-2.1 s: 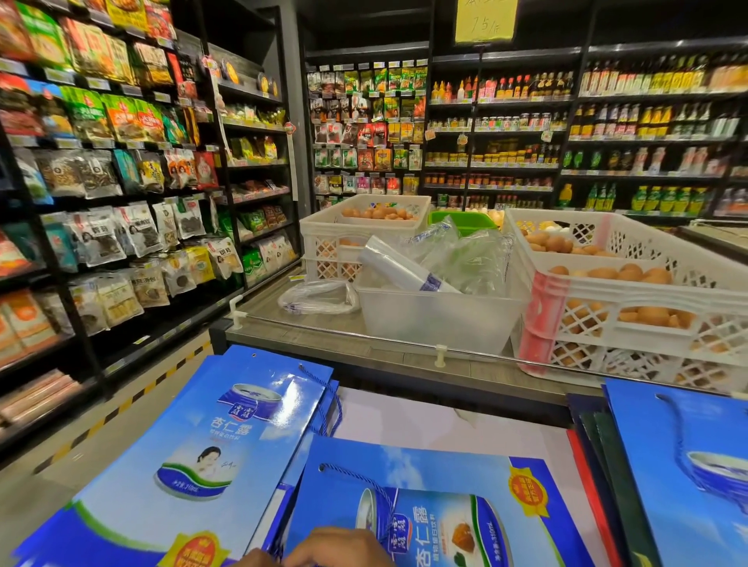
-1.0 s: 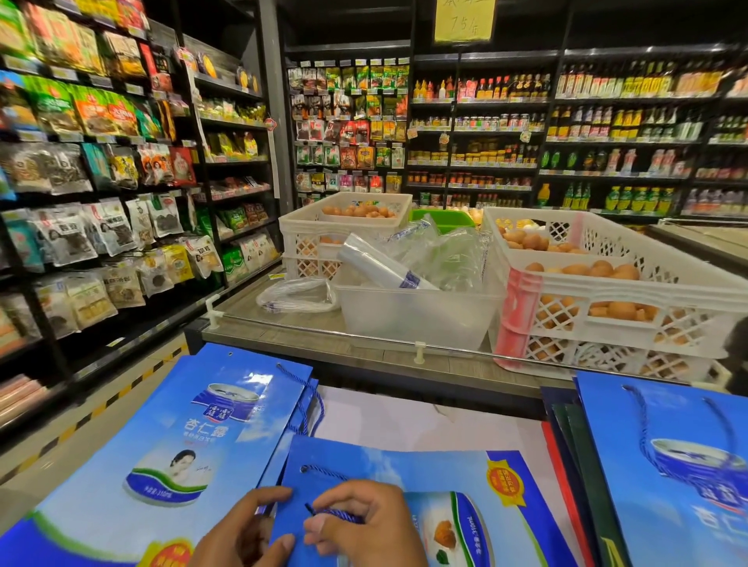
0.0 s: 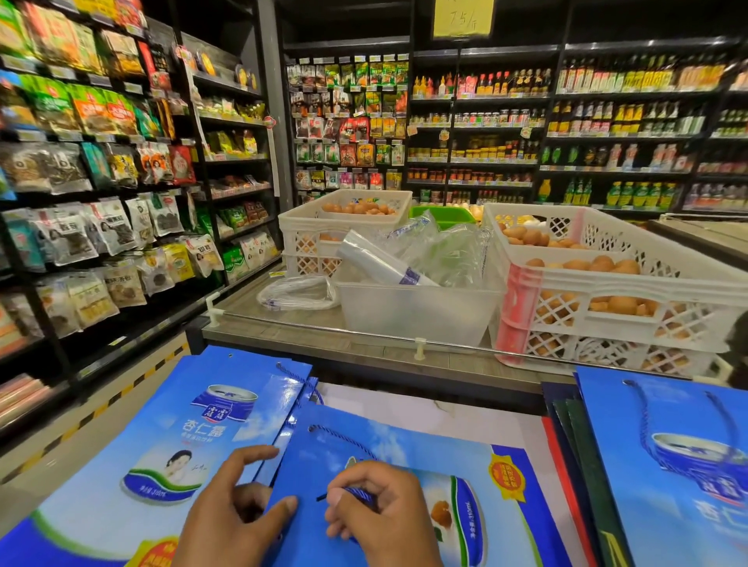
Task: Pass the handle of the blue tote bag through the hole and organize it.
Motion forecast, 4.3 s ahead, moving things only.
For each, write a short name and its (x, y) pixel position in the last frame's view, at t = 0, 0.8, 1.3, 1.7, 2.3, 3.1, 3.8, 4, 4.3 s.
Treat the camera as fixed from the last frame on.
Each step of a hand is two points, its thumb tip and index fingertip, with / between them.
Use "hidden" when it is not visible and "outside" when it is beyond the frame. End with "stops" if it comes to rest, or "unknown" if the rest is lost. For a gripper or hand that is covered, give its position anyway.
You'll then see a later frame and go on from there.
blue paper tote bag with rope handles: (421, 503) (412, 512) (409, 511) (412, 511) (417, 514) (425, 521) stops
left hand: (298, 512)/(291, 467) (290, 534)/(291, 478) (280, 549)/(290, 479) (284, 548)/(294, 478) (286, 552)/(296, 483) (295, 556)/(304, 489) (296, 556)/(300, 492) outside/(296, 492) outside/(296, 520)
right hand: (331, 493)/(327, 498) (302, 520)/(295, 519) (292, 520)/(282, 516) (294, 514)/(290, 510) (291, 518)/(287, 514) (309, 526)/(297, 525) (299, 529)/(286, 531) (298, 526)/(288, 522) (299, 535)/(292, 529)

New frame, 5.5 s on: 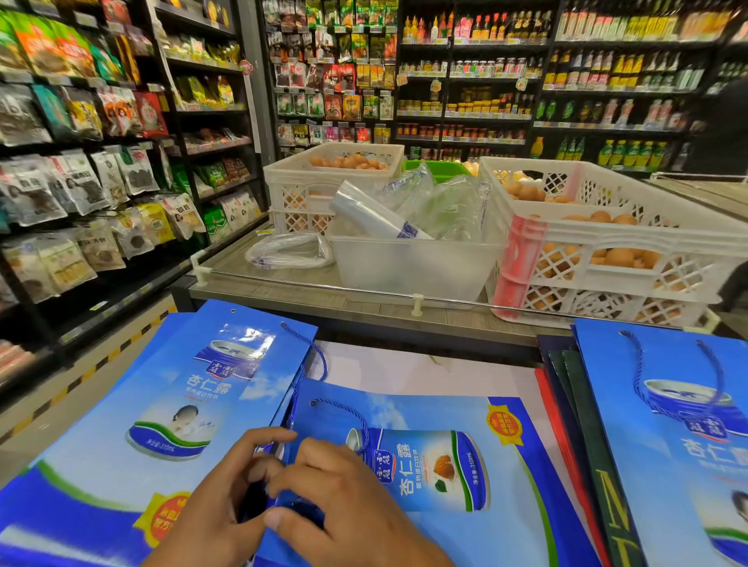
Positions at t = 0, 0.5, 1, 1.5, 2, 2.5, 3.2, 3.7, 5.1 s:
blue paper tote bag with rope handles: (423, 477) (423, 474) (428, 472) (433, 469) (424, 476) (424, 450) (548, 432) (703, 465) (667, 467)
left hand: (279, 521)/(297, 443) (288, 504)/(286, 487) (284, 499)/(281, 495) (293, 488)/(299, 459) (281, 486)/(291, 485) (293, 446)/(311, 455) (407, 419)/(423, 397) (601, 401)/(582, 426) (720, 464)/(688, 399)
right hand: (262, 507)/(262, 485) (264, 496)/(270, 483) (289, 501)/(288, 475) (312, 469)/(324, 475) (346, 443)/(341, 425) (431, 560)/(426, 475) (699, 547)/(706, 500) outside (709, 463)/(723, 414)

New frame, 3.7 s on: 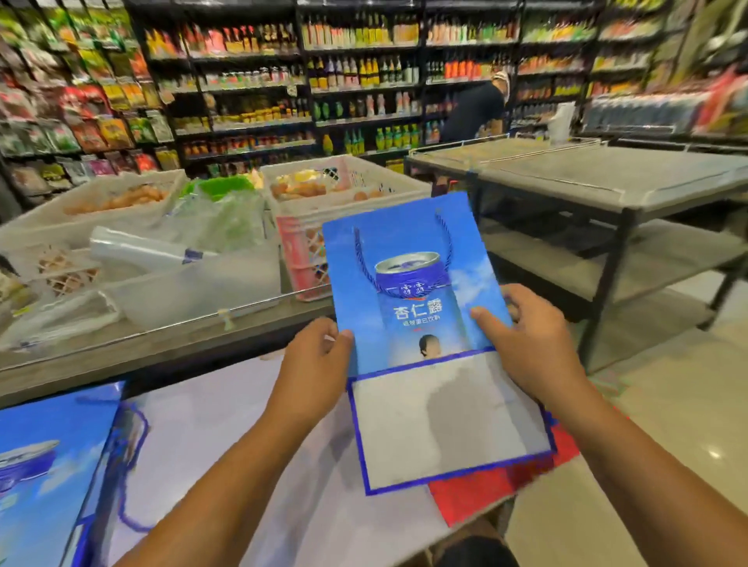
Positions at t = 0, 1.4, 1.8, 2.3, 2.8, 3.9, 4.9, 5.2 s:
blue paper tote bag with rope handles: (428, 341) (435, 355) (430, 344) (434, 331) stops
blue paper tote bag with rope handles: (41, 491) (41, 491) (41, 491) (41, 491) outside outside outside (127, 552)
left hand: (346, 331)/(336, 353) (434, 337)/(416, 305) (384, 338)/(375, 293) (71, 484)/(71, 460) outside outside outside outside
right hand: (473, 307)/(480, 300) (433, 338)/(436, 306) (430, 332)/(421, 301) (206, 432)/(178, 390) (111, 483)/(104, 457) (126, 386)/(100, 378) (246, 438)/(250, 444) (249, 442)/(252, 433)

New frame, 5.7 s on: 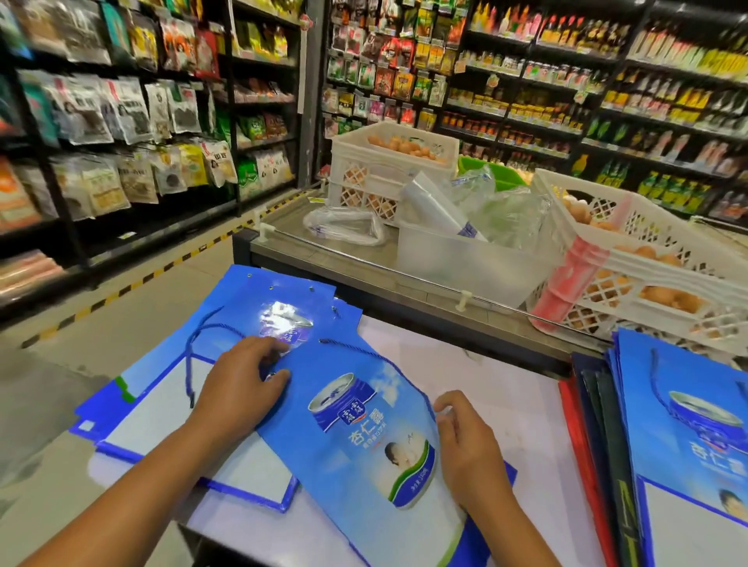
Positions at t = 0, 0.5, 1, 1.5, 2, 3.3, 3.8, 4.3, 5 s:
blue paper tote bag with rope handles: (380, 447) (403, 424) (411, 430) (416, 429) (415, 429) (420, 437) (419, 436) (417, 430) (424, 431)
left hand: (289, 370)/(289, 350) (296, 391)/(309, 377) (286, 382)/(307, 378) (300, 390)/(305, 391) (305, 394)/(310, 389) (301, 408)/(308, 397) (303, 403)/(305, 398) (301, 401)/(303, 399) (294, 402)/(308, 404)
right hand: (437, 406)/(434, 414) (450, 373)/(437, 374) (326, 389)/(323, 382) (325, 398)/(320, 395) (319, 399)/(315, 395) (310, 404)/(306, 404) (312, 403)/(309, 398) (310, 399)/(310, 398) (321, 403)/(320, 405)

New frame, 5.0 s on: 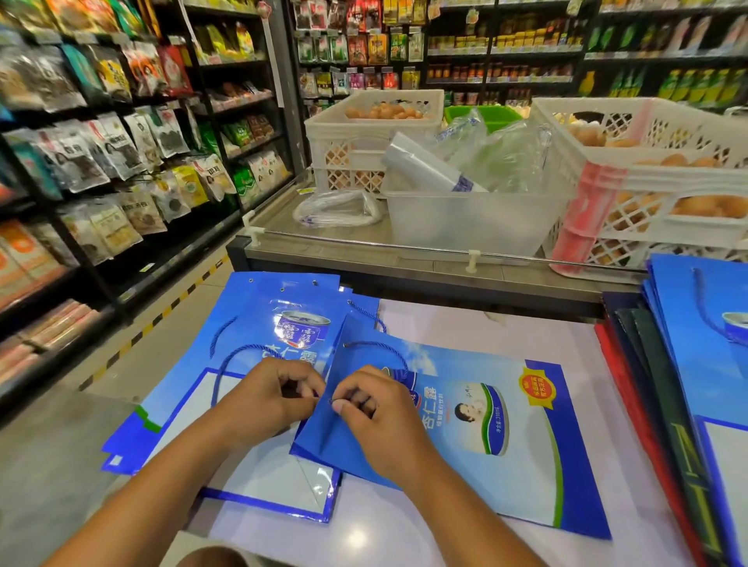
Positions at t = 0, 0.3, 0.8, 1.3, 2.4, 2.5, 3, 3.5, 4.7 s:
blue paper tote bag with rope handles: (446, 409) (447, 410) (449, 412) (445, 402) (456, 417) (454, 415) (440, 433) (430, 443) (448, 448)
left hand: (310, 402)/(323, 403) (311, 405)/(315, 406) (320, 410)/(338, 401) (302, 361)/(312, 350) (309, 410)/(312, 380) (313, 414)/(314, 383) (314, 424)/(314, 419) (311, 423)/(312, 419) (329, 451)/(331, 445)
right hand: (337, 399)/(335, 401) (342, 398)/(341, 403) (340, 416)/(339, 415) (452, 490)/(432, 396) (507, 350)/(482, 317) (488, 351)/(469, 311) outside (334, 474)/(331, 485) (353, 442)/(346, 443)

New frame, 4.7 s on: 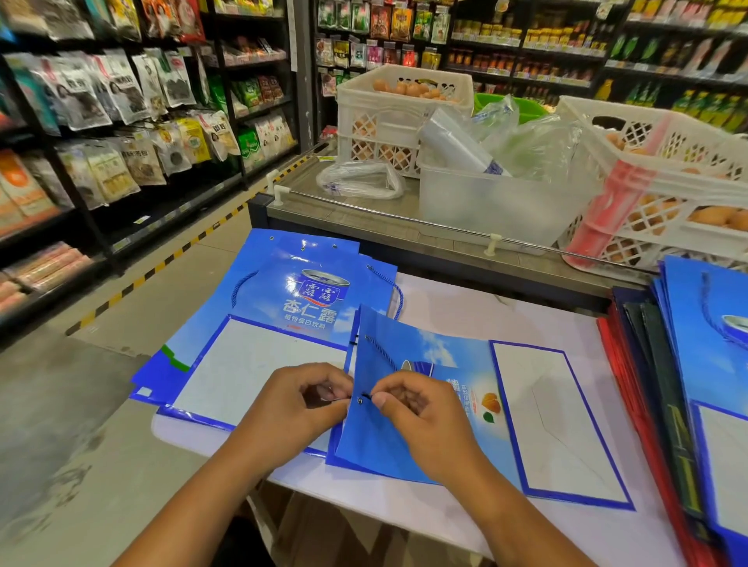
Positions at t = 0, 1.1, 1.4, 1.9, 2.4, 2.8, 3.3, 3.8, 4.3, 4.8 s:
blue paper tote bag with rope handles: (467, 407) (470, 404) (470, 404) (473, 402) (475, 403) (482, 386) (611, 335) (676, 439) outside outside
left hand: (354, 400)/(357, 394) (346, 403)/(352, 387) (349, 410)/(350, 397) (348, 412)/(357, 407) (363, 402)/(359, 381) (369, 349)/(379, 345) (404, 228)/(429, 201) (571, 386)/(561, 367) (742, 395)/(730, 345) outside
right hand: (377, 394)/(372, 394) (362, 403)/(357, 402) (360, 405)/(355, 404) (366, 407)/(368, 410) (373, 399)/(374, 402) (411, 482)/(417, 387) (709, 414)/(712, 397) outside outside outside

